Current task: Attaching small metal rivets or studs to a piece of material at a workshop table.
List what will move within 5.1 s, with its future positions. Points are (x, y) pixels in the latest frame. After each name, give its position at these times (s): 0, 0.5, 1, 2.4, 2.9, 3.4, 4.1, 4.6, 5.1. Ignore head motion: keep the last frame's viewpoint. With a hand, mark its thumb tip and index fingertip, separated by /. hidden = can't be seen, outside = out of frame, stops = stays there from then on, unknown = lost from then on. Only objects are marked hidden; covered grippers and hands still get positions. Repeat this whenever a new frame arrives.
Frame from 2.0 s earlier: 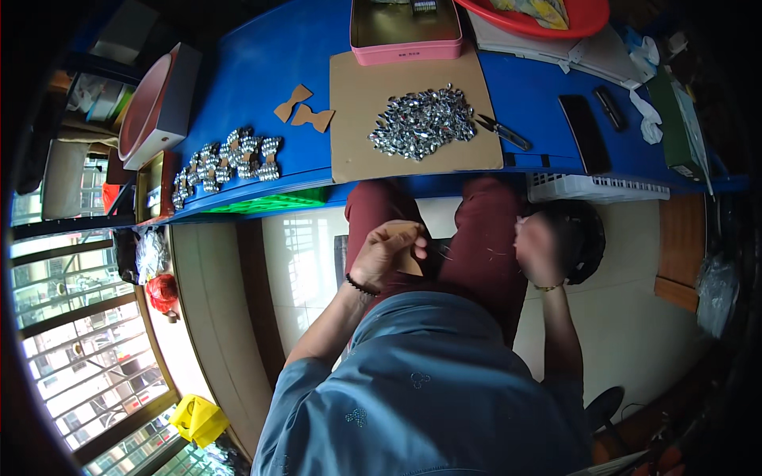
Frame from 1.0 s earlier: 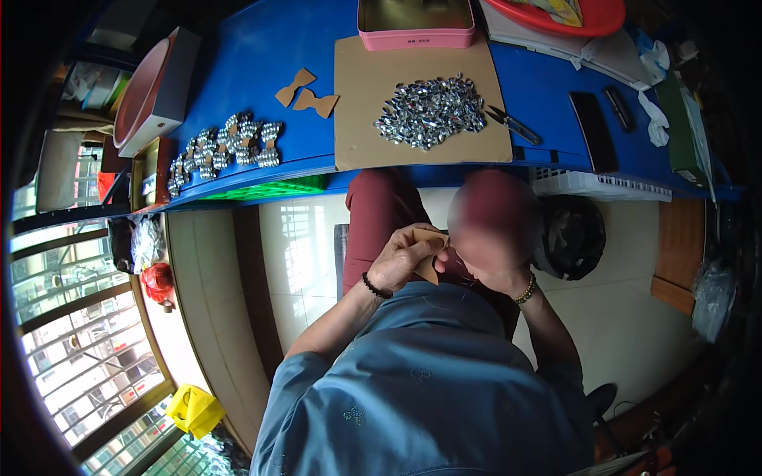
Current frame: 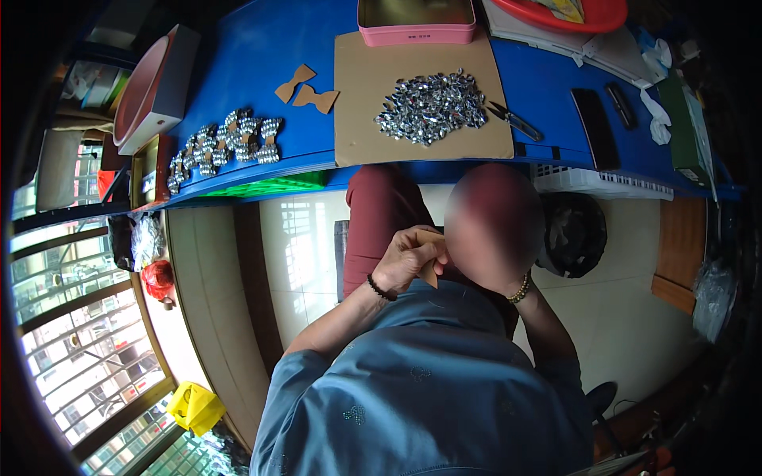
tan bow-shaped cutout: (427, 256) hidden hidden (252, 244) (263, 224) (257, 239) (237, 284) (252, 250) hidden
needle with clear thread: hidden (438, 236) (432, 237) (468, 244) (446, 235) (425, 226) (381, 229) (435, 240) hidden
left hand: (443, 246)/(446, 243) (415, 221)/(421, 215) (216, 225)/(214, 218) (238, 220)/(236, 214) (246, 200)/(248, 200) (244, 222)/(246, 221) (224, 271)/(223, 268) (240, 232)/(240, 229) (344, 216)/(342, 210)
right hand: (457, 242)/(454, 235) (466, 255)/(465, 249) (632, 246)/(629, 243) (634, 261)/(632, 257) (639, 265)/(637, 258) (649, 244)/(646, 231) (624, 173)/(619, 170) (634, 249)/(630, 245) (641, 318)/(642, 314)

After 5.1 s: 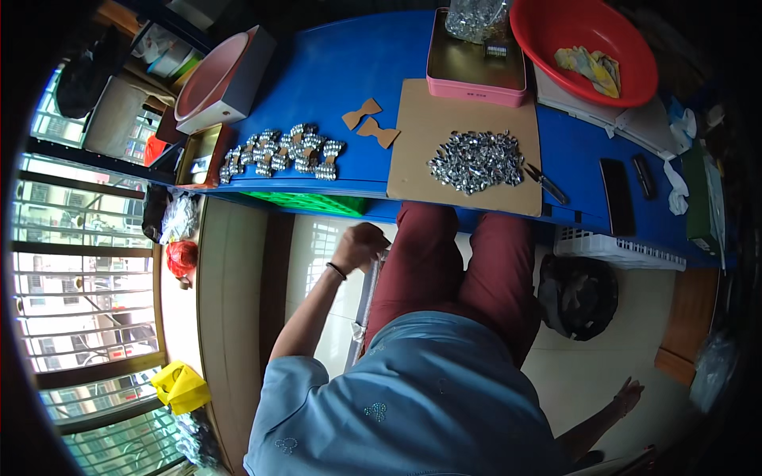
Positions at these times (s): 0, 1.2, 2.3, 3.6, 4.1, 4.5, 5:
needle with clear thread: hidden (461, 205) (455, 190) (463, 192) (463, 193) (464, 195) (465, 207)
left hand: (383, 244)/(382, 238) (434, 189)/(437, 191) (446, 190)/(446, 192) (449, 192)/(458, 188) (449, 196)/(458, 191) (451, 199)/(460, 195) (460, 216)/(465, 214)
right hand: (639, 385)/(641, 380) (467, 212)/(467, 204) (460, 189)/(456, 195) (471, 197)/(468, 195) (474, 203)/(470, 196) (474, 203)/(471, 197) (474, 204)/(476, 201)

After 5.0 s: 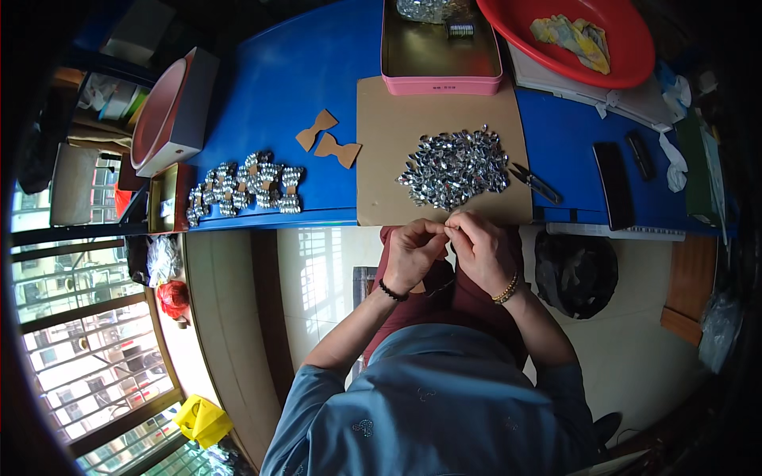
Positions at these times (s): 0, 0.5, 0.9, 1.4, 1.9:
left hand: (442, 234)/(447, 231) (418, 210)/(420, 200) (416, 210)/(419, 201) (431, 221)/(431, 216) (432, 223)/(430, 219)

